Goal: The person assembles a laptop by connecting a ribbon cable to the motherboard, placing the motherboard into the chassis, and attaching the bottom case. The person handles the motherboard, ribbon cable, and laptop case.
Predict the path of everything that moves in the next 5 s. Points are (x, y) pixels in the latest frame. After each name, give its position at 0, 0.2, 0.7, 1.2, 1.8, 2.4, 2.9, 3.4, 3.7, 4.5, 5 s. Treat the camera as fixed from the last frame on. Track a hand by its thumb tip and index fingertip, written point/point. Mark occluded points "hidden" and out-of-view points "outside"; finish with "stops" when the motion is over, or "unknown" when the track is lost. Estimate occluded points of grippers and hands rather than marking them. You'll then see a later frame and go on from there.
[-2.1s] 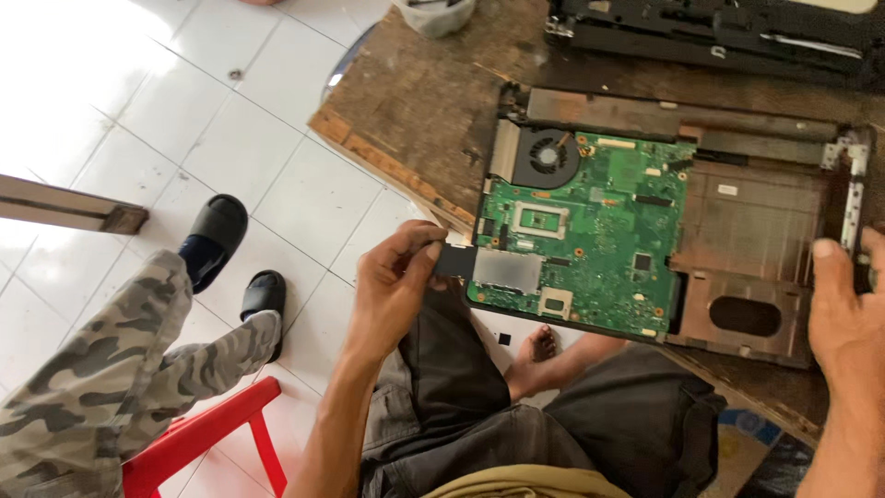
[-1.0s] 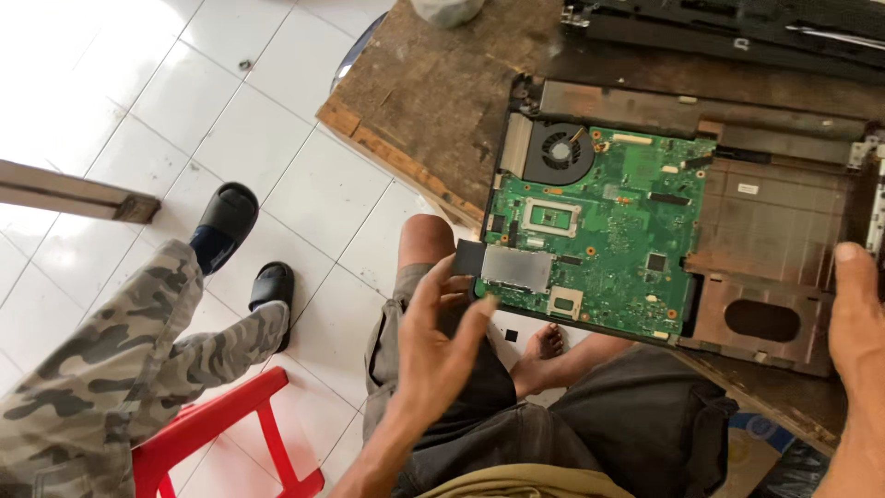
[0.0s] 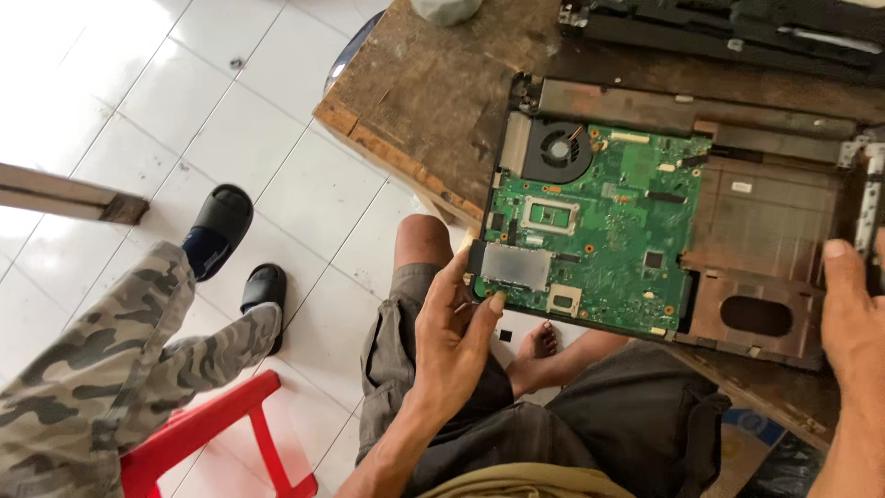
laptop base with green motherboard: (686, 224) (679, 224) (679, 224) (682, 224) (664, 223) (669, 227) (662, 224) (671, 224) (672, 222) (680, 229) (675, 231)
left hand: (495, 301)/(465, 253) (493, 300)/(466, 262) (491, 303)/(471, 268) (475, 261)/(475, 261) (465, 251)/(459, 267) (478, 274)/(476, 266) (467, 256)/(458, 274) (466, 260)/(466, 268) (471, 272)/(473, 272) (517, 316)/(494, 251) (555, 311)/(567, 300)
right hand: (819, 266)/(880, 240) (829, 254)/(872, 234) (825, 261)/(870, 235) (823, 257)/(881, 234) (825, 248)/(863, 233) (828, 248)/(860, 229) (821, 248)/(868, 230) (832, 246)/(860, 232) (832, 246)/(865, 230) outside (621, 344)/(621, 291)

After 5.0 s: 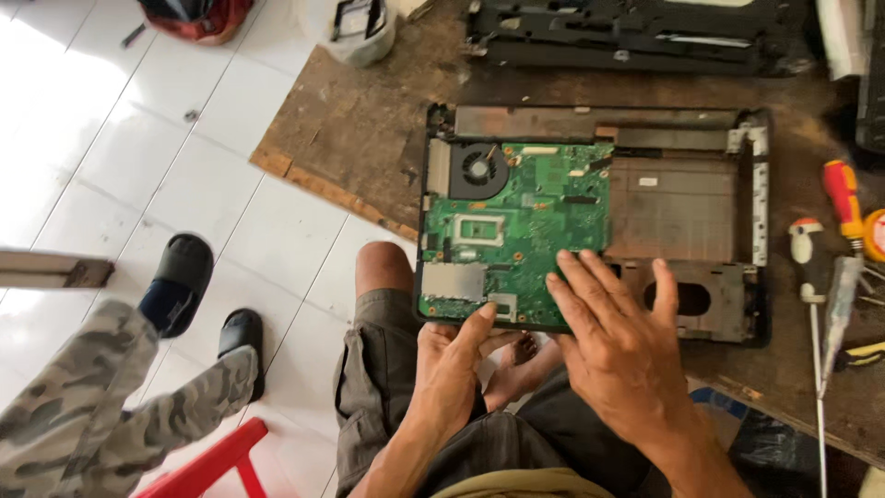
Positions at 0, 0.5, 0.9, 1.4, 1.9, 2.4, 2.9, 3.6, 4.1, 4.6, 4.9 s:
left hand: (493, 307)/(506, 296) (442, 294)/(446, 291) (418, 308)/(421, 290) (403, 310)/(375, 276) (403, 331)/(370, 287) (417, 318)/(386, 275) (389, 195)/(385, 156) (450, 99)/(446, 94) (414, 132)/(398, 99) (415, 138)/(409, 109) (416, 137)/(409, 111)
right hand: (559, 331)/(549, 281) (560, 319)/(549, 265) (563, 330)/(586, 273) (756, 283)/(774, 249) (746, 283)/(772, 252) (747, 282)/(766, 257) (753, 277)/(769, 264) (755, 282)/(775, 259) (755, 280)/(777, 257) (755, 280)/(771, 263) (755, 281)/(772, 264)

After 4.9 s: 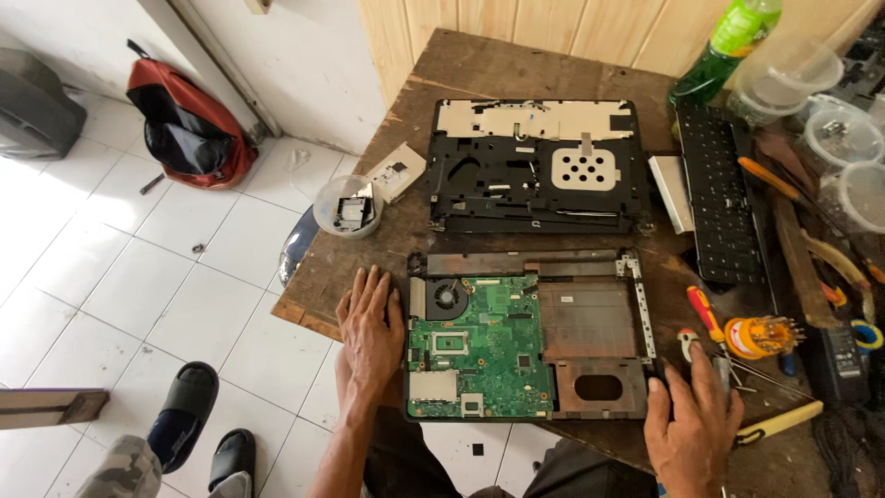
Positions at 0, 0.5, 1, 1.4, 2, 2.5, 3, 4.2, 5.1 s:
left hand: (394, 294)/(388, 274) (393, 293)/(387, 272) (429, 233)/(413, 213) (428, 223)/(426, 220) (430, 226)/(427, 222) (431, 225)/(429, 219) (432, 227)/(429, 222) (411, 295)/(406, 276) (411, 293)/(410, 279)
right hand: (653, 383)/(664, 368) (654, 382)/(663, 368) (662, 262)/(668, 249) (641, 226)/(648, 218) (658, 235)/(650, 222) (654, 237)/(649, 221) (656, 238)/(651, 223) (647, 246)/(654, 225) (645, 247)/(654, 226)

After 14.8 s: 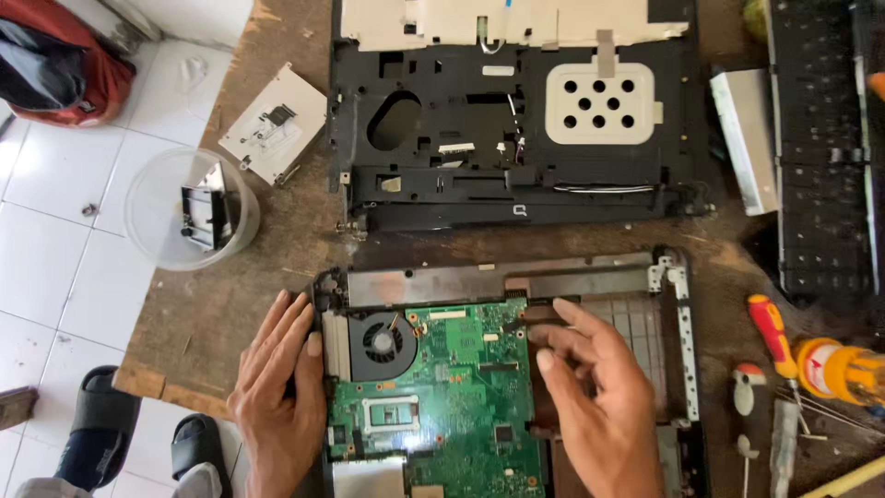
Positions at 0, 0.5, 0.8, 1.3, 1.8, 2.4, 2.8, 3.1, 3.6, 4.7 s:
left hand: (311, 341)/(314, 313) (310, 340)/(311, 311) (313, 339)/(313, 310) (307, 345)/(310, 313) (328, 414)/(310, 369) (346, 412)/(312, 362) (346, 404)/(317, 361) (343, 405)/(313, 359) (350, 402)/(315, 360) (417, 390)/(418, 355)
right hand: (545, 359)/(558, 306) (540, 367)/(572, 315) (520, 352)/(524, 330) (525, 354)/(527, 336) (541, 359)/(535, 342) (514, 379)/(539, 391) (514, 389)/(532, 401) (519, 376)/(536, 360) (505, 371)/(519, 366) (511, 384)/(524, 359)

